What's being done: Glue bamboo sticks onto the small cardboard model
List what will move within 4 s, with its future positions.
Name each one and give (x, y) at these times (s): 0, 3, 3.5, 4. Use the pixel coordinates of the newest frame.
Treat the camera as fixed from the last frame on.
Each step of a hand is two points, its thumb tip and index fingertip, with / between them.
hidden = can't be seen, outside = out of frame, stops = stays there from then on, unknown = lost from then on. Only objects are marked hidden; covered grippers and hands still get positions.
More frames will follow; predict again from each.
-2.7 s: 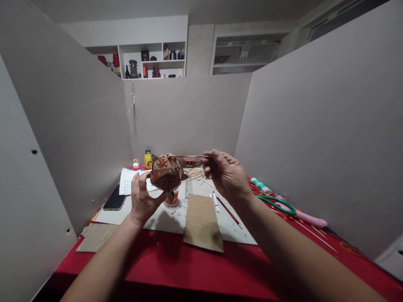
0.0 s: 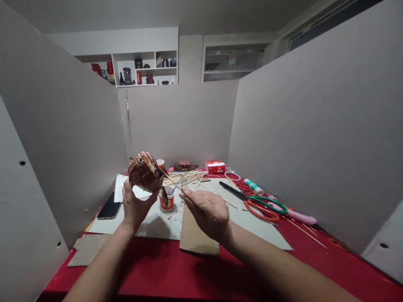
paint-stained bamboo stick: (173, 182) (182, 177) (185, 177) (189, 181)
right hand: (186, 198)/(182, 186) (196, 195)/(192, 185) (198, 196)/(194, 184) (201, 195)/(195, 183)

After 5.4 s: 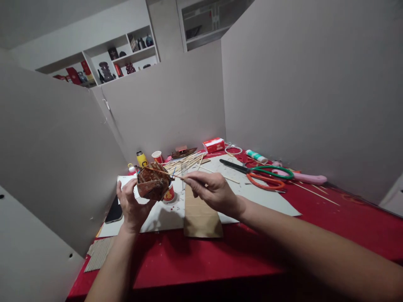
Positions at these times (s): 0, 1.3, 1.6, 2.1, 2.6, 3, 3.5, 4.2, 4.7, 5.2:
brown cardboard model boat: (153, 181) (152, 179) (150, 178) (151, 179) (143, 175) (153, 179) (147, 177) (137, 171) (143, 170) (143, 170)
paint-stained bamboo stick: (174, 176) (175, 184) (177, 180) (178, 180) (174, 189) (176, 182) (175, 190) (176, 184) (163, 181) (154, 189)
left hand: (156, 194)/(137, 182) (154, 193)/(137, 181) (154, 192)/(136, 181) (154, 192)/(136, 181) (150, 190)/(131, 180) (154, 193)/(138, 182) (152, 192)/(135, 181) (148, 189)/(125, 178) (150, 189)/(130, 179) (147, 192)/(130, 181)
right hand: (185, 185)/(179, 187) (184, 191)/(180, 194) (185, 191)/(181, 195) (186, 188)/(183, 193) (184, 199)/(180, 205) (183, 192)/(180, 199) (182, 199)/(179, 205) (187, 195)/(181, 199) (179, 192)/(172, 188) (170, 191)/(163, 189)

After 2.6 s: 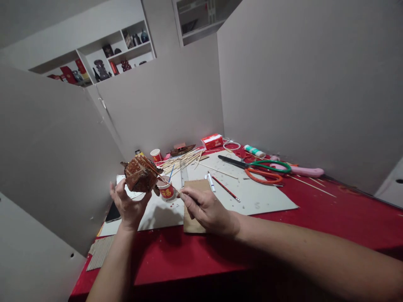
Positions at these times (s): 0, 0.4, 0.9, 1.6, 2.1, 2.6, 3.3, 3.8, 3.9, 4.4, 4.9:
brown cardboard model boat: (141, 174) (151, 177) (145, 175) (135, 170) (141, 169) (140, 169) (141, 172) (142, 172) (143, 172) stops
paint-stained bamboo stick: (171, 187) (174, 180) (172, 188) (173, 182) (161, 179) (152, 188) (164, 164) (165, 168) (163, 169) (161, 162) (158, 175)
left hand: (148, 189)/(128, 180) (153, 191)/(136, 181) (150, 190)/(132, 180) (146, 188)/(123, 178) (148, 188)/(128, 178) (145, 191)/(128, 181) (147, 191)/(130, 181) (149, 191)/(129, 182) (149, 191)/(129, 182) (148, 192)/(132, 182) (148, 191)/(138, 181)
right hand: (182, 197)/(178, 202) (181, 189)/(178, 196) (180, 197)/(177, 202) (184, 192)/(179, 196) (176, 189)/(170, 186) (168, 188)/(161, 187) (172, 179)/(167, 176) (174, 181)/(165, 176) (174, 181)/(163, 174) (175, 180)/(164, 175) (173, 191)/(163, 186)

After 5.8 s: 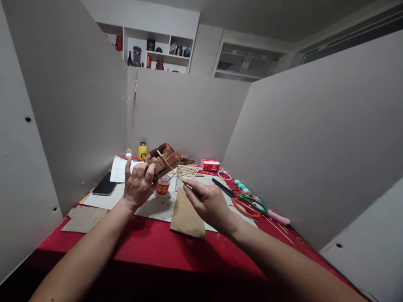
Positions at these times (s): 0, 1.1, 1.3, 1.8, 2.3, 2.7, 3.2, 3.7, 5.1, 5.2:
brown cardboard model boat: (163, 160) (166, 163) (157, 158) (147, 152) (149, 153) (149, 155) (150, 155) (151, 156) (157, 161) (158, 161)
paint-stained bamboo stick: (173, 170) (178, 172) (190, 160) (172, 175) (164, 177) (170, 174) (176, 174) (184, 171) (178, 158) (178, 158)
left hand: (157, 177)/(156, 164) (157, 178)/(159, 167) (151, 174)/(151, 161) (144, 170)/(139, 155) (145, 171)/(141, 156) (145, 172)/(141, 157) (146, 172)/(142, 158) (147, 174)/(144, 159) (151, 177)/(153, 163) (151, 178)/(153, 163)
right hand: (188, 185)/(180, 179) (190, 184)/(183, 179) (196, 178)/(190, 169) (178, 169)/(176, 173) (166, 175)/(163, 180) (174, 171)/(171, 174) (183, 169)/(181, 174) (190, 169)/(187, 173) (193, 160)/(189, 161) (193, 159)/(189, 160)

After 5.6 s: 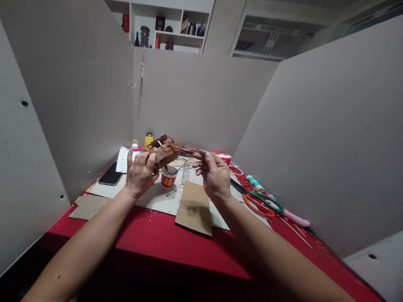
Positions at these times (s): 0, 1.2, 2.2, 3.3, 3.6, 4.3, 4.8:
brown cardboard model boat: (162, 152) (165, 151) (164, 151) (165, 151) (164, 151) (152, 144) (153, 135)
paint-stained bamboo stick: (188, 151) (179, 155) (175, 158) (179, 154) (181, 152) (204, 152) (228, 141)
left hand: (155, 168)/(157, 154) (156, 168)/(158, 154) (156, 168)/(158, 154) (157, 169)/(158, 153) (157, 169)/(157, 154) (150, 162)/(139, 146) (152, 149)/(141, 149)
right hand: (204, 151)/(199, 153) (190, 158)/(185, 156) (186, 167)/(180, 159) (192, 166)/(186, 159) (194, 164)/(189, 157) (216, 169)/(216, 158) (231, 163)/(230, 148)

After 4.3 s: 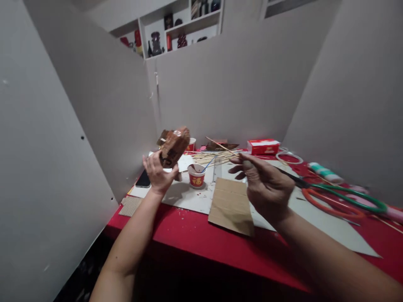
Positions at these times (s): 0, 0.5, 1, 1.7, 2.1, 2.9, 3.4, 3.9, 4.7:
brown cardboard model boat: (174, 147) (173, 139) (185, 136) (179, 137) (176, 143) (168, 142) (170, 141) (168, 124) (178, 112)
paint-stained bamboo stick: (225, 148) (251, 133) (253, 131) (218, 154) (213, 161) (224, 160) hidden hidden (229, 102)
left hand: (176, 164)/(163, 151) (173, 153)/(164, 154) (174, 142)/(178, 148) (171, 147)/(175, 147) (169, 153)/(172, 152) (165, 153)/(169, 154) (167, 152)/(172, 151) (163, 136)/(166, 135) (178, 121)/(181, 121)
right hand: (243, 164)/(240, 153) (260, 155)/(255, 139) (261, 154)/(255, 138) (232, 172)/(229, 159) (230, 177)/(224, 163) (239, 164)/(232, 156) unknown

